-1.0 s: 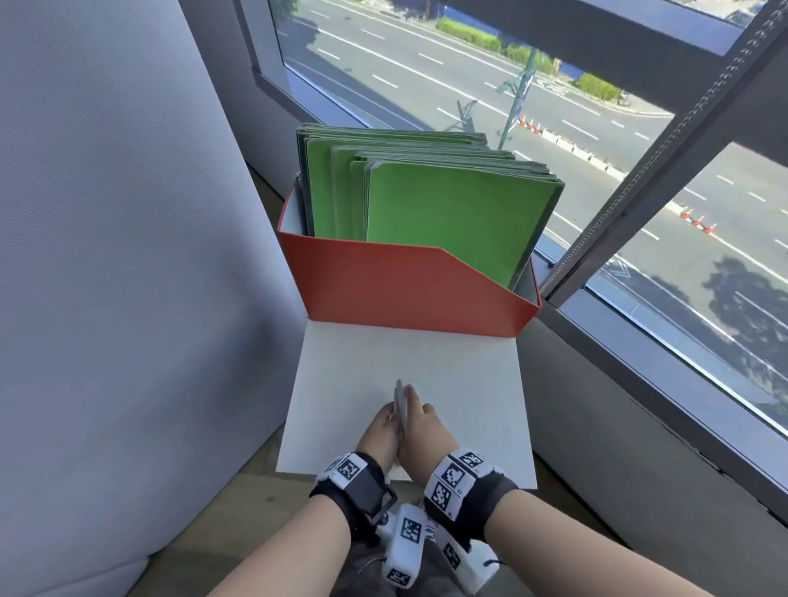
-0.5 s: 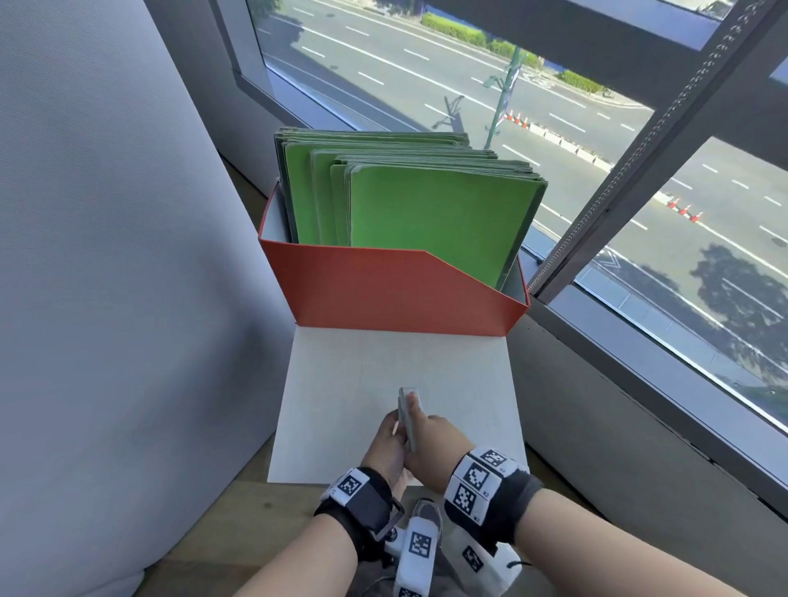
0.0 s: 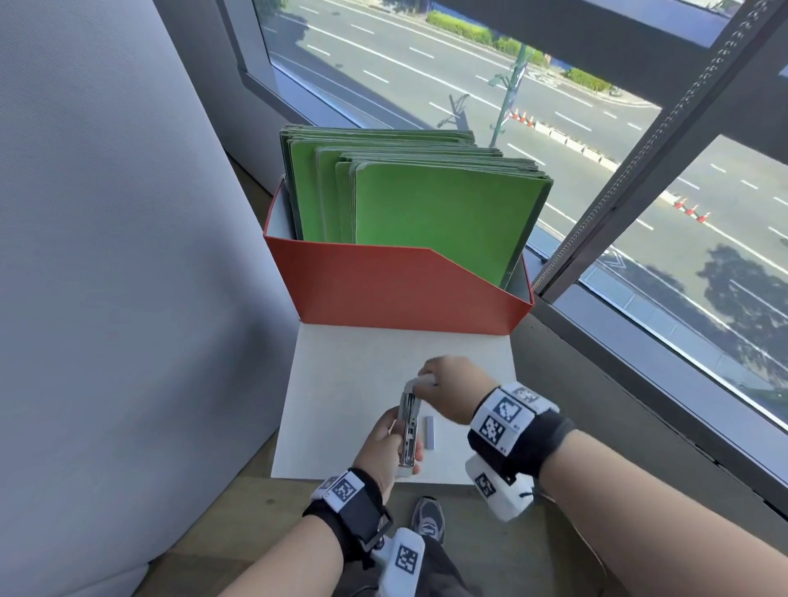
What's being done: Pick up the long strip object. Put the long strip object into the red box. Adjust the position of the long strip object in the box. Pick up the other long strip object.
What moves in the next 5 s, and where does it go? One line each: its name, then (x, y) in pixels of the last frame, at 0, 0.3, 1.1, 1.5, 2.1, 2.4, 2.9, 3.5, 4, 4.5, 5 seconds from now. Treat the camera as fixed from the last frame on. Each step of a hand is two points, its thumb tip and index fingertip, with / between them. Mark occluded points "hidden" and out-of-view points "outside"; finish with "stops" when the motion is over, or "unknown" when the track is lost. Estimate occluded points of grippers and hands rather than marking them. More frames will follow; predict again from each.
light gray stapler: (409, 427) (416, 402) (398, 399) (402, 395) (409, 400) (411, 400) (407, 397) (400, 393) (412, 407) (413, 406) (410, 419)
strip of staples: (428, 432) (428, 432) (429, 427) (433, 416) (411, 404) (409, 410) hidden hidden hidden hidden hidden
left hand: (401, 441)/(419, 415) (405, 444)/(426, 423) (388, 426)/(406, 413) (394, 417)/(410, 411) (400, 418)/(416, 417) (402, 420)/(416, 419) (402, 415)/(418, 408) (399, 411)/(412, 402) (401, 429)/(418, 424) (405, 438)/(418, 432) (393, 389)/(420, 406)
right hand: (422, 384)/(427, 395) (405, 341)/(429, 351) (431, 438)/(429, 410) (445, 418)/(445, 409) (420, 402)/(407, 395) (417, 404)/(403, 399) (413, 421)/(399, 407) (404, 436)/(397, 433) (415, 341)/(420, 341) (410, 341)/(412, 340) (413, 407)/(409, 390)

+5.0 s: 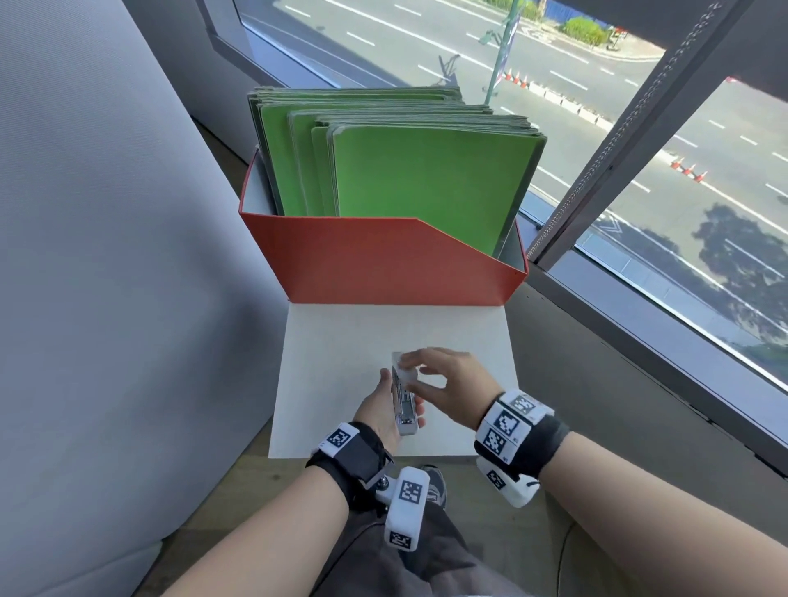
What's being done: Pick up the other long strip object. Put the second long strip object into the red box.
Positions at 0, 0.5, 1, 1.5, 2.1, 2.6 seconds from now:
light gray stapler: (405, 395) (406, 386) (405, 386) (385, 368) (327, 335) (323, 337)
left hand: (387, 366)/(415, 382) (418, 370)/(421, 377) (418, 376)/(419, 375) (390, 361)/(394, 362) (327, 334)/(337, 327) (321, 336)/(331, 334)
right hand: (407, 383)/(402, 366) (414, 399)/(421, 386) (411, 410)/(407, 384) (388, 395)/(381, 367) (323, 358)/(322, 352) (315, 359)/(321, 357)

